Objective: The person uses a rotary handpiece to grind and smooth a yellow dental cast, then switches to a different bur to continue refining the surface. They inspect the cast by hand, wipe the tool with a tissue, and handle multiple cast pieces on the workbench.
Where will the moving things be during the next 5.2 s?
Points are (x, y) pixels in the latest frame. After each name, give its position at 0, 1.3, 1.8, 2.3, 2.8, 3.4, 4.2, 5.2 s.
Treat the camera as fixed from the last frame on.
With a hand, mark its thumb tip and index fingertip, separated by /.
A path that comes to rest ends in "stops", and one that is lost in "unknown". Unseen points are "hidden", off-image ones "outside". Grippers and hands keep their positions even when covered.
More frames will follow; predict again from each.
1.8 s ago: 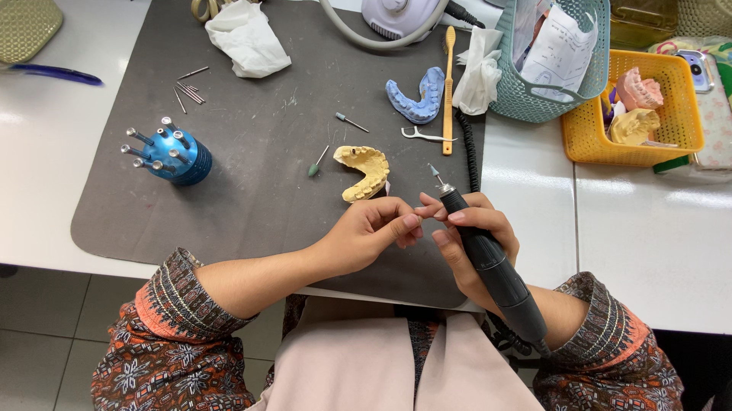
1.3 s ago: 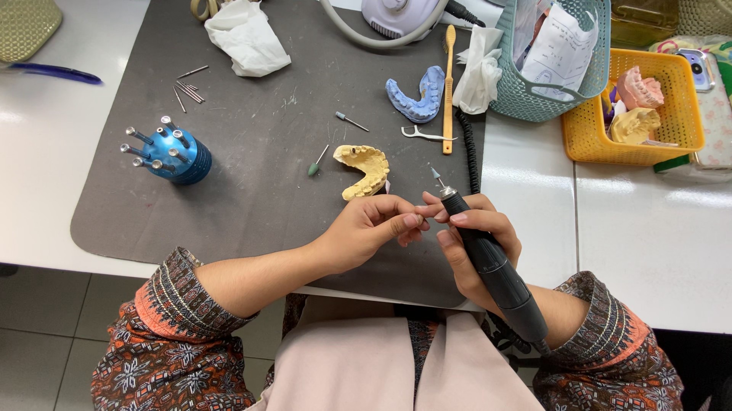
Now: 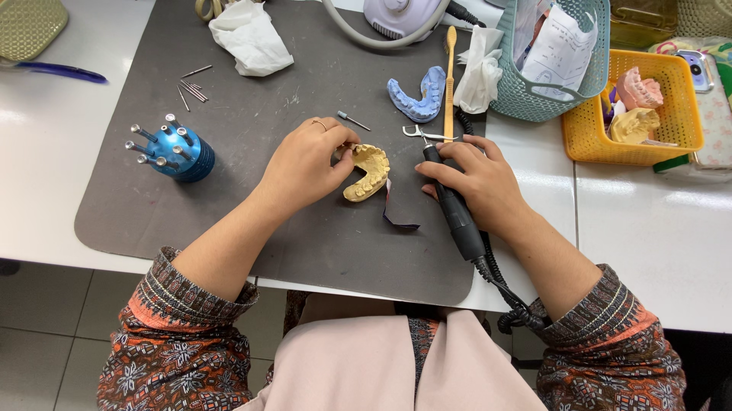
yellow dental cast: (372, 172) (371, 173) (376, 175) (380, 178) (417, 208) (446, 279) (462, 282) (467, 278)
left hand: (349, 153)/(352, 145) (348, 158)/(348, 137) (360, 162)/(354, 146) (379, 169)/(379, 149) (404, 228)/(405, 221) (427, 301)/(423, 289) (437, 317)/(435, 307) (434, 315)/(442, 312)
right hand: (423, 188)/(420, 170) (444, 181)/(419, 173) (441, 173)/(428, 152) (441, 176)/(432, 162) (411, 225)/(436, 185) (451, 273)/(468, 249) (469, 285)/(489, 262) (476, 290)/(494, 268)

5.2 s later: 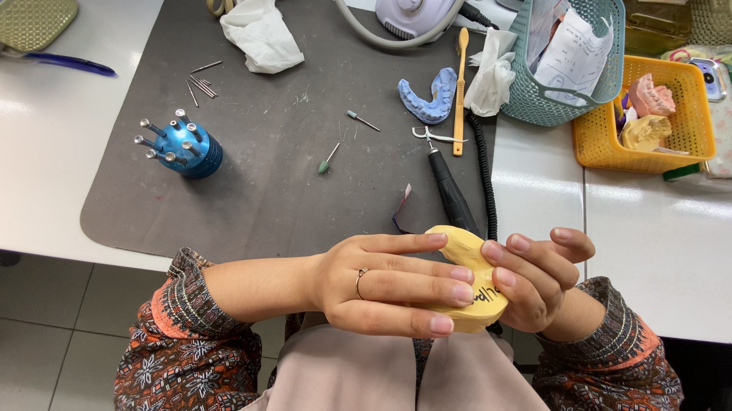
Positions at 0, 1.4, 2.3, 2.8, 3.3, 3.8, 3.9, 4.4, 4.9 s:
yellow dental cast: (471, 282) (433, 210) (431, 206) (431, 210) (437, 236) (433, 239) stops
left hand: (438, 318)/(446, 316) (404, 213)/(420, 175) (412, 221)/(417, 181) (412, 229)/(418, 188) (413, 260)/(422, 206) (410, 236)/(425, 204) (407, 228)/(424, 200) stops
right hand: (480, 293)/(499, 272) (471, 198)/(430, 208) (474, 184)/(434, 211) (486, 186)/(423, 216) (439, 268)/(457, 223) (429, 251)/(453, 226) (423, 247)/(448, 223) (424, 252)/(443, 231) (440, 238)/(440, 236)

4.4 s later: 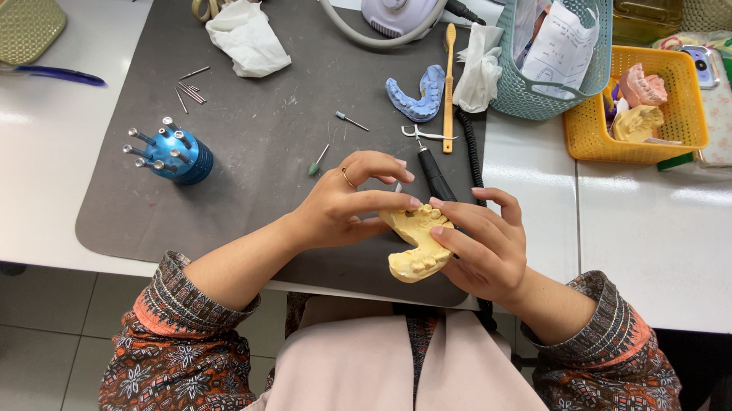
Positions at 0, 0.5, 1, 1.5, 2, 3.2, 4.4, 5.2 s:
yellow dental cast: (423, 240) (424, 239) (426, 239) (422, 220) (392, 180) (405, 199) (418, 219) (414, 219)
left hand: (399, 225)/(416, 204) (402, 222)/(416, 203) (407, 227)/(416, 204) (395, 231)/(413, 169) (393, 197)/(393, 157) (402, 221)/(401, 199) (407, 226)/(413, 217) (396, 219)/(397, 202)
right hand: (419, 252)/(436, 229) (435, 237)/(434, 235) (433, 236)/(438, 235) (441, 221)/(436, 218) (429, 220)/(418, 217) (428, 232)/(427, 235) (429, 225)/(437, 199) (423, 216)/(425, 200)

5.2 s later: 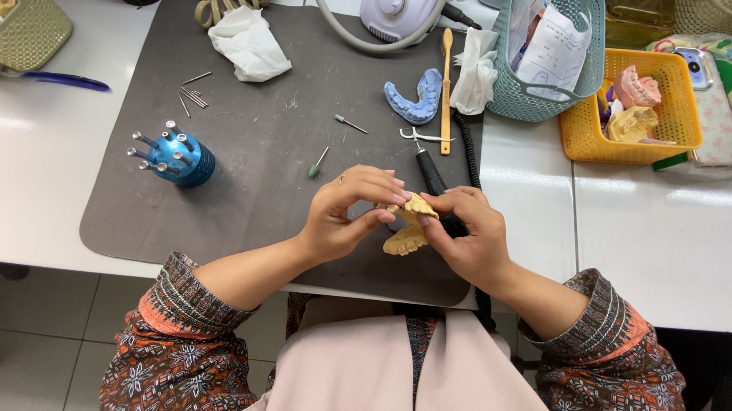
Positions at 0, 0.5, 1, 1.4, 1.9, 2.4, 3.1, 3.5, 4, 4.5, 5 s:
yellow dental cast: (413, 220) (411, 217) (408, 219) (413, 207) (421, 175) (386, 190) stops
blue and red articulating paper strip: (392, 228) (392, 228) (392, 228) (392, 228) (392, 228) (392, 228) (400, 211) (405, 201) (402, 161) (399, 149) (397, 157)
tiny dental crown: hidden hidden hidden (385, 188) (371, 156) (372, 154) (371, 153) (377, 160) (374, 150) (381, 155) (378, 154)
left hand: (395, 220)/(396, 203) (393, 213)/(392, 195) (398, 209)/(392, 190) (390, 198)/(381, 178) (373, 167)/(369, 150) (372, 161)/(371, 148) (368, 157)/(374, 148) (374, 167)/(377, 153) (372, 160)/(374, 142) (374, 161)/(383, 148) (373, 162)/(382, 152)
right hand: (422, 217)/(424, 202) (422, 216)/(425, 196) (419, 219)/(419, 200) (430, 208)/(432, 181) (436, 167)/(435, 156) (392, 172)/(396, 169) (402, 228)/(389, 224) (422, 199)/(434, 196) (410, 177)/(409, 153) (409, 165)/(408, 147) (391, 174)/(395, 145)

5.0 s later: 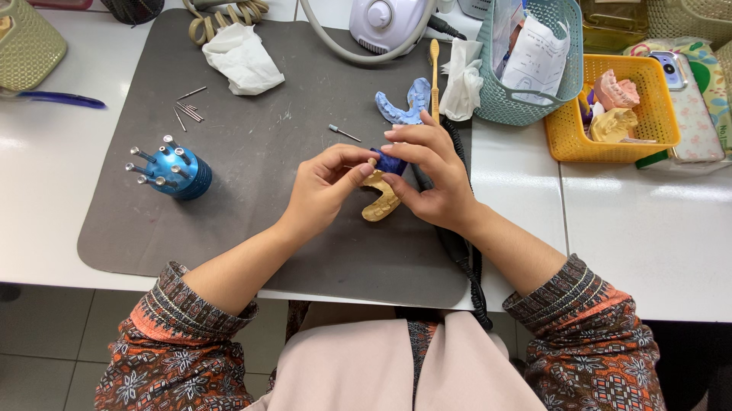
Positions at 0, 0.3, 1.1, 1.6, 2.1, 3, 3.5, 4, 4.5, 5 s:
blue and red articulating paper strip: (390, 162) (394, 167) (356, 157) (356, 164) (361, 167) (359, 164) (359, 164) (361, 165) (356, 174) (365, 165)
tiny dental crown: (372, 161) (381, 177) (398, 156) (377, 160) (371, 167) hidden hidden hidden hidden hidden
left hand: (367, 168)/(375, 159) (376, 186)/(383, 179) (355, 164)/(355, 135) (357, 164)/(357, 153) (363, 165)/(360, 142) (363, 166)/(363, 142) (364, 167)/(362, 142) (363, 164)/(363, 144) (353, 154)/(357, 144) (364, 167)/(363, 164)
right hand: (385, 179)/(388, 151) (384, 187)/(383, 175) (407, 157)/(400, 148) (383, 167)/(378, 150) (377, 172)/(377, 166) (373, 175)/(369, 165) (372, 176)/(371, 168) (376, 173)/(372, 166) (374, 174)/(375, 164) (380, 173)/(389, 162)

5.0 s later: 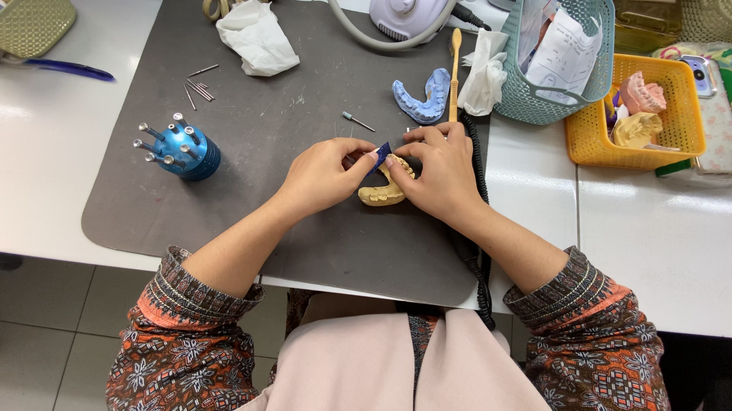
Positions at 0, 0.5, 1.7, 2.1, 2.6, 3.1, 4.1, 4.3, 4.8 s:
yellow dental cast: (389, 185) (386, 177) (407, 157) stops
left hand: (375, 158)/(373, 155) (380, 155)/(378, 140) (385, 174)/(383, 164) (388, 175)/(382, 166) (386, 173)/(376, 169) stops
right hand: (390, 166)/(399, 155) (390, 162)/(397, 150) (404, 173)/(410, 140) (402, 172)/(406, 141) (403, 171)/(410, 136) (399, 173)/(399, 140) (402, 171)/(408, 136) stops

